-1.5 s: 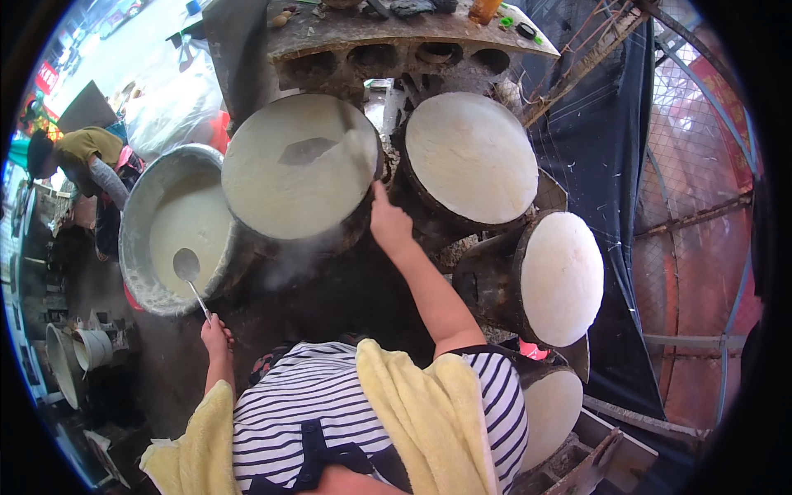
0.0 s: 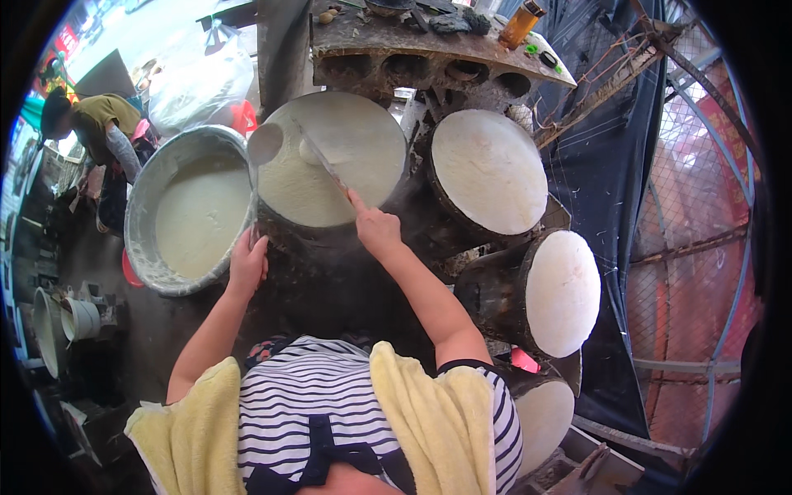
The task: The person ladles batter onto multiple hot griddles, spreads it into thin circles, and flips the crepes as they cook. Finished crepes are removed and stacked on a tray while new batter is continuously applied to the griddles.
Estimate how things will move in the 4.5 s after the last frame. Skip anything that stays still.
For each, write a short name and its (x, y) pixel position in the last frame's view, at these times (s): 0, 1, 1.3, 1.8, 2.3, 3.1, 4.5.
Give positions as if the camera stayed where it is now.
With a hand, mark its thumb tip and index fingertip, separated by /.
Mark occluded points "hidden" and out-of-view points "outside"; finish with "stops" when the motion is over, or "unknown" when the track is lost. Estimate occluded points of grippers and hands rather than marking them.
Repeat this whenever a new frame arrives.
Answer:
metal ladle: (260, 171) (244, 177) (209, 172) (191, 208) (167, 207) (175, 213) (179, 206)
long spreader with wooden handle: (325, 165) (330, 178) (351, 178) (177, 243) (179, 253) (183, 266) (188, 244)
left hand: (266, 240)/(264, 229) (223, 214)/(245, 207) (195, 224)/(215, 214) (197, 252)/(209, 246) (174, 251)/(182, 246) (171, 254)/(180, 248) (176, 240)/(184, 232)
right hand: (366, 218)/(359, 191) (342, 252)/(350, 229) (362, 240)/(368, 215) (220, 292)/(227, 263) unknown

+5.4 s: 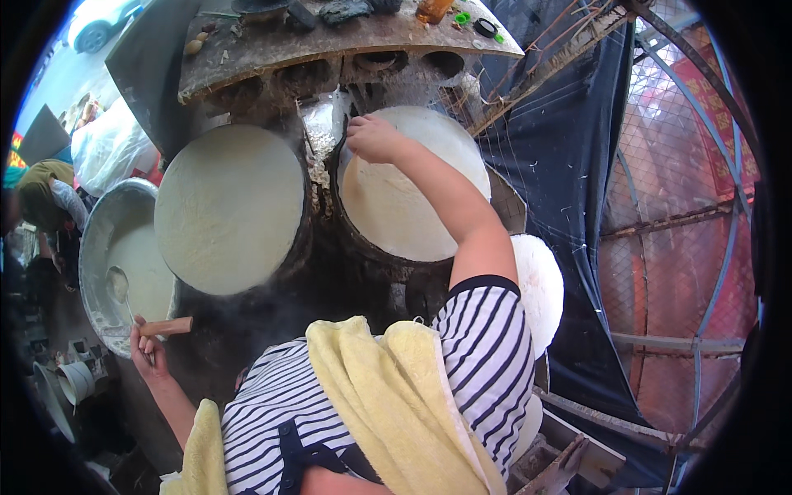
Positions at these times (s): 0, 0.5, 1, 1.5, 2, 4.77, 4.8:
metal ladle: (124, 298) (125, 302) (121, 301) (126, 299) (131, 283) hidden hidden
long spreader with wooden handle: (146, 329) (145, 328) (142, 325) (144, 318) (147, 301) hidden hidden
thin round crepe: (415, 183) (431, 193) (430, 187) (439, 191) (530, 208) outside outside
left hand: (133, 329)/(136, 319) (131, 326)/(134, 318) (129, 323)/(133, 314) (131, 317)/(135, 307) (133, 298)/(138, 290) unknown
right hand: (359, 151)/(358, 150) (403, 142)/(400, 140) (382, 157)/(387, 160) (410, 153)/(412, 154) (583, 204)/(580, 199) outside outside

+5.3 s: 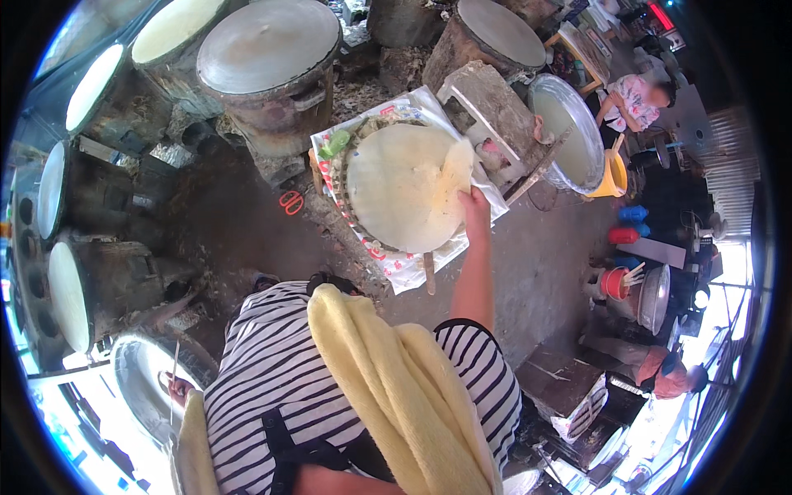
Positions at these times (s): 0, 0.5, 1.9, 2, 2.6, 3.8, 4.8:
metal ladle: hidden (172, 388) (150, 391) (145, 386) (154, 386) (131, 368) hidden
long spreader with wooden handle: hidden (181, 377) (156, 379) (150, 373) (155, 370) (133, 354) (146, 348)
thin round crepe: (95, 87) (95, 87) (95, 87) (95, 87) (92, 91) (146, 9) (280, 37)
right hand: (463, 191)/(461, 186) (430, 184)/(437, 179) (102, 107)/(98, 103) (102, 109)/(97, 106) (91, 106)/(93, 106) outside outside

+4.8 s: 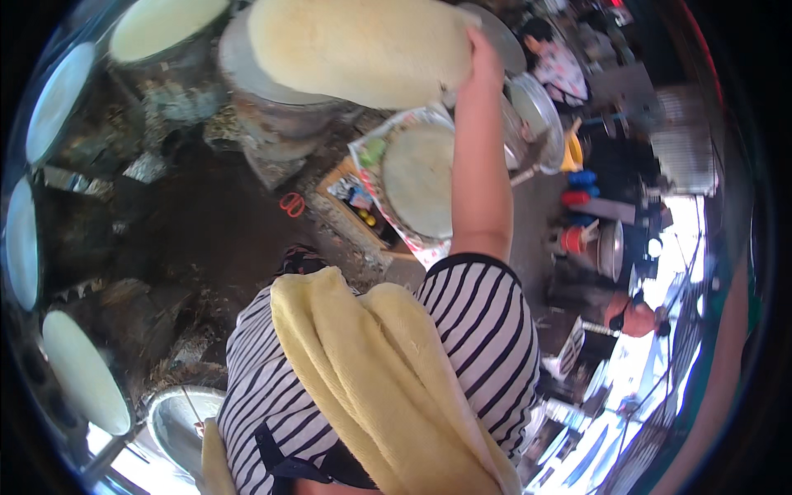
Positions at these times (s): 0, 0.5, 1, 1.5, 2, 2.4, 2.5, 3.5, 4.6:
metal ladle: hidden hidden hidden (239, 442) (237, 452) (184, 440) (157, 434) (58, 174) (39, 149)
long spreader with wooden handle: (190, 395) (193, 388) (213, 409) (253, 426) (258, 431) (227, 426) (205, 425) (80, 219) (57, 178)
thin round crepe: (361, 49) (445, 185) (445, 180) (445, 180) (445, 180) (445, 180) (445, 180) (445, 180) hidden
left hand: (183, 413)/(178, 407) (185, 391)/(180, 384) (204, 414)/(199, 408) (251, 434)/(244, 428) (257, 442)/(251, 435) (219, 432)/(214, 423) (197, 432)/(191, 422) (67, 214)/(71, 201) (47, 177)/(53, 170)
right hand: (471, 32)/(462, 29) (451, 230)/(448, 228) (453, 233)/(462, 234) (430, 162)/(425, 160) (623, 463)/(616, 485) unknown

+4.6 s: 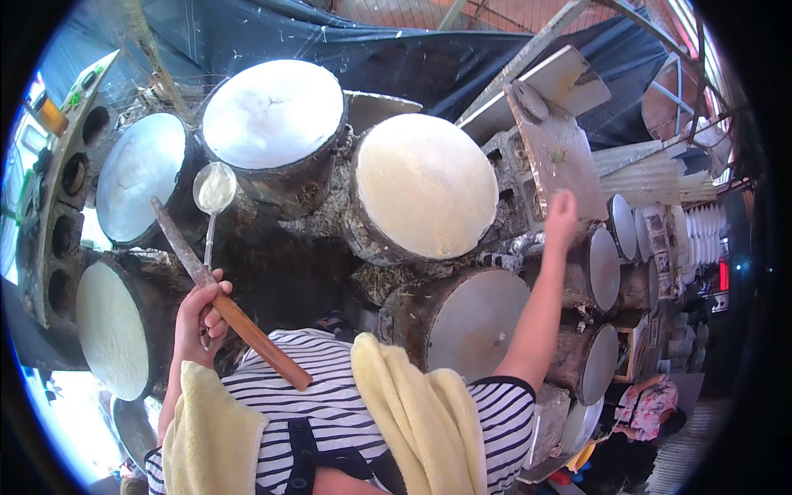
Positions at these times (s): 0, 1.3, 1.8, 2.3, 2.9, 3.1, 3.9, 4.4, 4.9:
metal ladle: (212, 223) (186, 124) (180, 125) (180, 125) (181, 126) (175, 131) (174, 136) (170, 142) (192, 146)
long spreader with wooden handle: (223, 302) (196, 190) (190, 191) (190, 189) (190, 191) (187, 196) (186, 203) (181, 208) (189, 220)
small metal scraper: (557, 188) (352, 95) (331, 81) (348, 87) (366, 81) (374, 84) (378, 109) (417, 113) (437, 134)
left hand: (210, 286)/(220, 275) (182, 175)/(189, 170) (178, 176)/(184, 171) (178, 173)/(186, 169) (178, 177)/(186, 171) (174, 182)/(181, 175) (173, 188)/(180, 180) (169, 193)/(176, 184) (178, 209)/(190, 200)
right hand: (554, 195)/(560, 192) (357, 78)/(360, 80) (336, 73)/(339, 72) (348, 78)/(350, 79) (369, 74)/(364, 76) (372, 78)/(377, 74) (386, 100)/(388, 98) (416, 105)/(418, 100) (437, 132)/(439, 132)

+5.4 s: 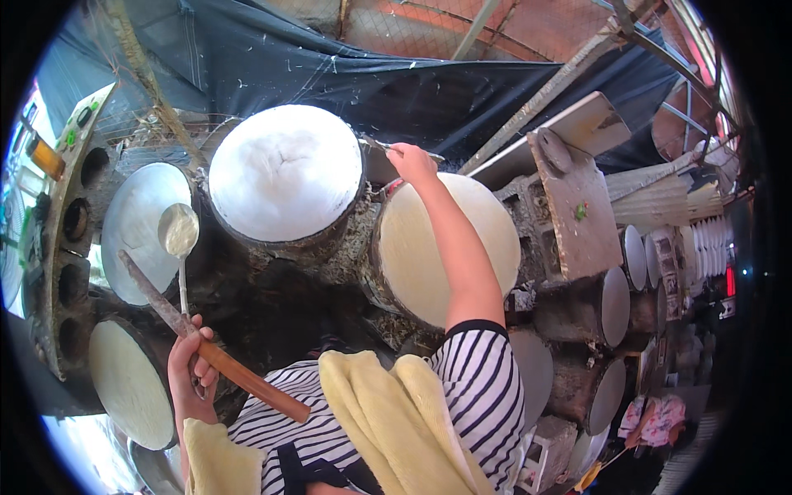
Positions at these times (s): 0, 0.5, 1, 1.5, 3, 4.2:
metal ladle: (182, 266) (176, 236) (178, 231) (195, 254) (207, 402) outside
long spreader with wooden handle: (205, 348) (200, 321) (202, 314) (209, 336) (256, 465) (194, 463)
small metal scraper: (380, 146) (378, 132) (370, 139) (399, 126) hidden hidden
left hand: (192, 335)/(197, 319) (188, 308)/(193, 293) (188, 299)/(194, 285) (193, 321)/(201, 304) (237, 460)/(237, 440) outside
right hand: (392, 155)/(395, 150) (389, 134)/(389, 132) (380, 133)/(379, 132) (411, 136)/(409, 140) (520, 247)/(521, 241) (194, 453)/(194, 448)

